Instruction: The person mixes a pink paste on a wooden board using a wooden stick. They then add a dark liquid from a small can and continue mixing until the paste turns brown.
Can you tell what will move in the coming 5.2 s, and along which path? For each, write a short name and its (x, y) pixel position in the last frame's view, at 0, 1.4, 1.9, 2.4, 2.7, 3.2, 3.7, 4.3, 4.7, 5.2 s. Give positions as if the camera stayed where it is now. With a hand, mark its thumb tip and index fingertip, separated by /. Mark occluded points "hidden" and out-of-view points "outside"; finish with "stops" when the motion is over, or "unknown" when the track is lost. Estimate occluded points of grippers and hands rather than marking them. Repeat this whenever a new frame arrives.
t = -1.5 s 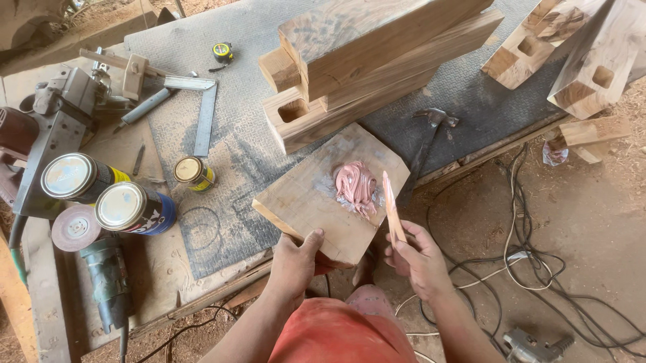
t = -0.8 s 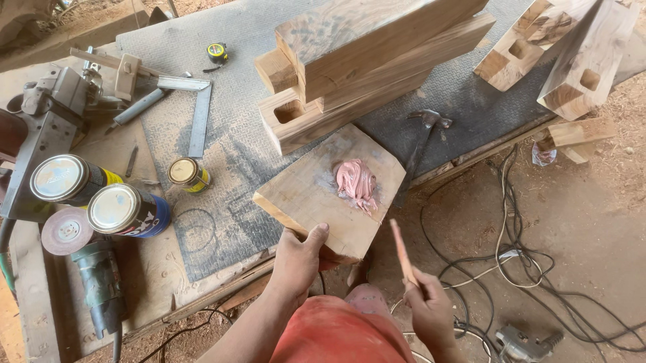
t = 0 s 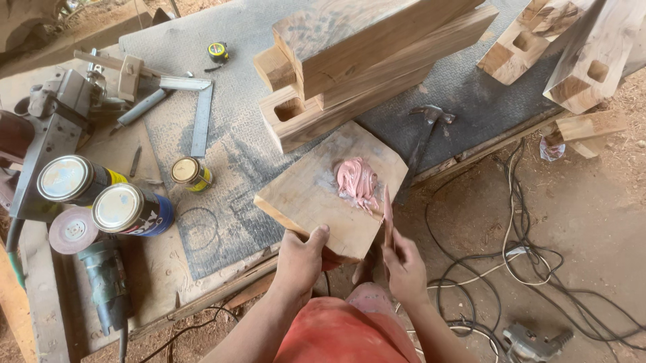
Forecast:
wooden mixing stick: (389, 222) (414, 223) (399, 204) (415, 229) (394, 198) (415, 222) (399, 192) (406, 193) (400, 238) (424, 214)
left hand: (323, 224)/(324, 224) (324, 222)/(330, 229) (324, 221)/(326, 226) (322, 220)/(320, 225) (325, 219)/(331, 230) (322, 220)/(330, 228) (325, 224)/(332, 234) (323, 224)/(331, 237) (322, 223)/(327, 230) (316, 225)/(323, 236)
right hand: (386, 248)/(389, 230) (414, 247)/(413, 234) (400, 223)/(398, 211) (417, 256)/(416, 244) (386, 224)/(392, 205) (414, 250)/(412, 234) (393, 218)/(397, 201) (393, 218)/(404, 201) (400, 267)/(410, 249) (423, 236)/(416, 222)

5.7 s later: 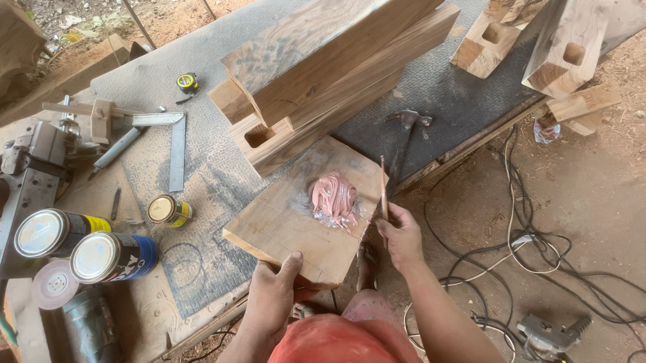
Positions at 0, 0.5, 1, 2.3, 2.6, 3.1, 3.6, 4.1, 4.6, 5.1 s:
wooden mixing stick: (384, 194) (405, 217) (400, 246) (373, 243) (347, 238) (338, 250) (347, 236) (329, 234) (329, 224) (332, 234)
left hand: (296, 252)/(298, 258) (296, 250)/(304, 257) (298, 254)/(307, 261) (264, 263)/(249, 263) (264, 273)/(252, 262) (292, 316)/(270, 276) (291, 317)/(274, 276) (302, 315)/(274, 285) (300, 319)/(277, 283) (282, 319)/(276, 283)
right hand: (378, 221)/(383, 206) (392, 242)/(400, 229) (398, 270)/(402, 257) (390, 266)/(383, 250) (353, 272)/(356, 245) (351, 266)/(348, 252) (362, 247)/(358, 235) (343, 240)/(338, 229) (348, 235)/(348, 228) (340, 240)/(342, 233)

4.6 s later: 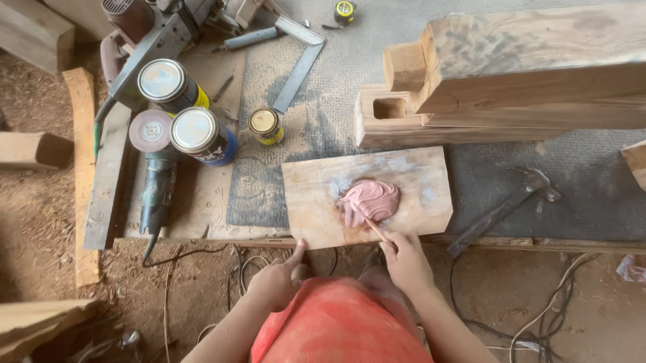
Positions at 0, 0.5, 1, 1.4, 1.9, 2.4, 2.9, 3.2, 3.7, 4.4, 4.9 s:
wooden mixing stick: (373, 225) (371, 235) (380, 236) (361, 259) (357, 254) (367, 238) (347, 249) (357, 248) (339, 280) (387, 278) (410, 241)
small yellow can: (266, 128) (266, 128) (266, 128) (266, 128) (266, 128) (266, 128) (266, 128) (266, 128) (266, 128) (304, 193) (309, 202)
small round can lid: (263, 120) (263, 120) (263, 120) (263, 120) (263, 120) (263, 120) (263, 120) (263, 120) (263, 120) (303, 190) (309, 200)
left hand: (299, 285)/(298, 242) (286, 275)/(298, 242) (281, 270)/(298, 240) (286, 266)/(298, 240) (284, 267)/(298, 241) (280, 274)/(297, 242) (278, 279)/(297, 244) (275, 278)/(292, 242) (246, 165)/(246, 135) (293, 212)/(312, 172) (314, 219)/(306, 197)
right hand: (385, 247)/(388, 240) (375, 246)/(381, 241) (379, 250)/(387, 244) (364, 271)/(371, 266) (357, 266)/(365, 260) (364, 256)/(372, 245) (338, 266)/(353, 259) (358, 258)/(357, 275) (346, 274)/(336, 295) (379, 303)/(380, 314) (419, 276)/(411, 253)

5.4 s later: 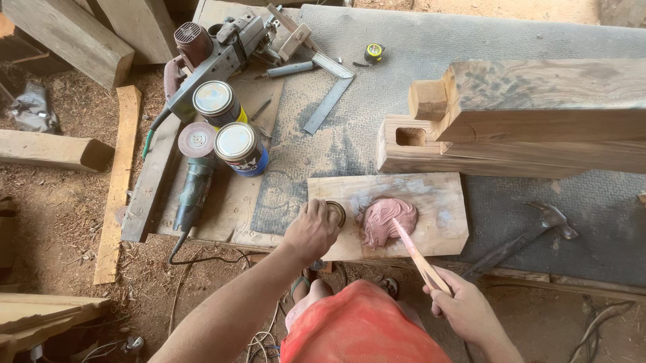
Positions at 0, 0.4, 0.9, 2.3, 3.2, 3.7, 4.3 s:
wooden mixing stick: (418, 258) (391, 245) (316, 208) (424, 247) (325, 211) (327, 209) (372, 227)
small round can lid: (332, 214) (327, 207) (317, 201) (319, 198) (315, 203) stops
left hand: (335, 227)/(323, 218) (333, 206)/(325, 210) (323, 193)/(323, 200) (313, 189)/(314, 194) (315, 198)/(316, 202) stops
right hand: (434, 293)/(425, 271) (422, 261)/(413, 241) (325, 219)/(327, 216) (436, 284)/(440, 274) (333, 205)/(336, 199) (328, 212)/(330, 206) (399, 220)/(398, 218)

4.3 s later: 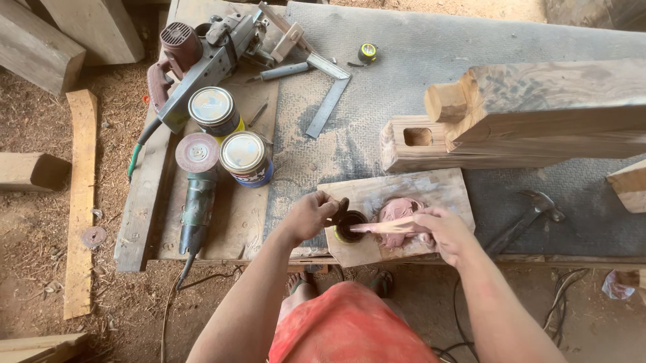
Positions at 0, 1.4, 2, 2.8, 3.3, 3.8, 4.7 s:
wooden mixing stick: (390, 227) (355, 225) (359, 221) (433, 239) (434, 236) (367, 215) (386, 216)
small round can lid: (340, 210) (331, 211) (322, 213) (320, 207) (322, 210) (300, 222) (298, 223)
left hand: (337, 204)/(335, 212) (323, 206)/(326, 212) (315, 209)/(316, 216) (311, 203)/(314, 209) (313, 206)/(316, 213) (292, 220)/(296, 227) (290, 220)/(293, 226)
right hand: (417, 218)/(413, 216) (363, 232)/(361, 225) (359, 206)/(363, 203) (458, 255)/(458, 249) (460, 250)/(457, 238) (373, 214)/(376, 207) (417, 202)/(416, 200)

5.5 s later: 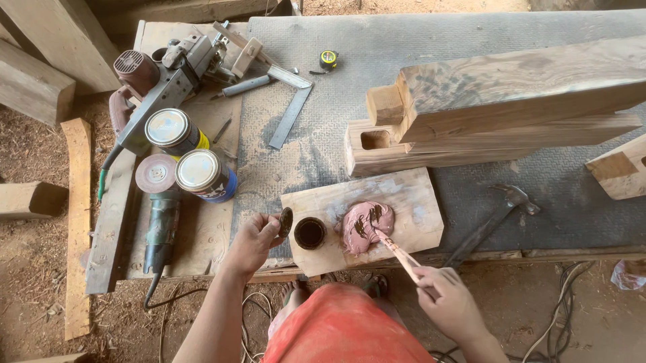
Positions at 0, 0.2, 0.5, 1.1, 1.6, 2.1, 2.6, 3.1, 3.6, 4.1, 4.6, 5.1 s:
wooden mixing stick: (401, 255) (409, 245) (320, 238) (346, 236) (363, 234) (401, 239) (402, 245) (396, 247) (398, 256) (390, 253) (390, 248) (386, 222)
small yellow can: (310, 233) (310, 233) (310, 233) (310, 233) (310, 233) (310, 233) (310, 233) (311, 228) (291, 183) (245, 148) stops
small round can lid: (285, 222) (280, 224) (256, 237) (232, 251) (244, 242) (300, 214) (315, 223) (311, 224) (290, 179) (242, 142) stops
left hand: (277, 220)/(279, 225) (274, 221)/(275, 228) (252, 234)/(255, 241) (233, 247)/(235, 255) (241, 238)/(246, 243) (294, 222)/(291, 220) (310, 239)/(308, 233) (324, 246)/(319, 223) (294, 197)/(284, 171) (289, 203)/(276, 163) (309, 266)/(299, 206) (309, 268)/(300, 207)
right hand: (419, 290)/(423, 284) (432, 272)/(433, 263) (332, 244)/(333, 235) (296, 227)/(303, 224) (395, 219)/(394, 220) (423, 254)/(424, 251) (425, 273)/(425, 266) (417, 274)/(417, 266) (408, 283)/(412, 263) (405, 274)/(402, 252) (404, 260)/(403, 253) (399, 233)/(399, 235)

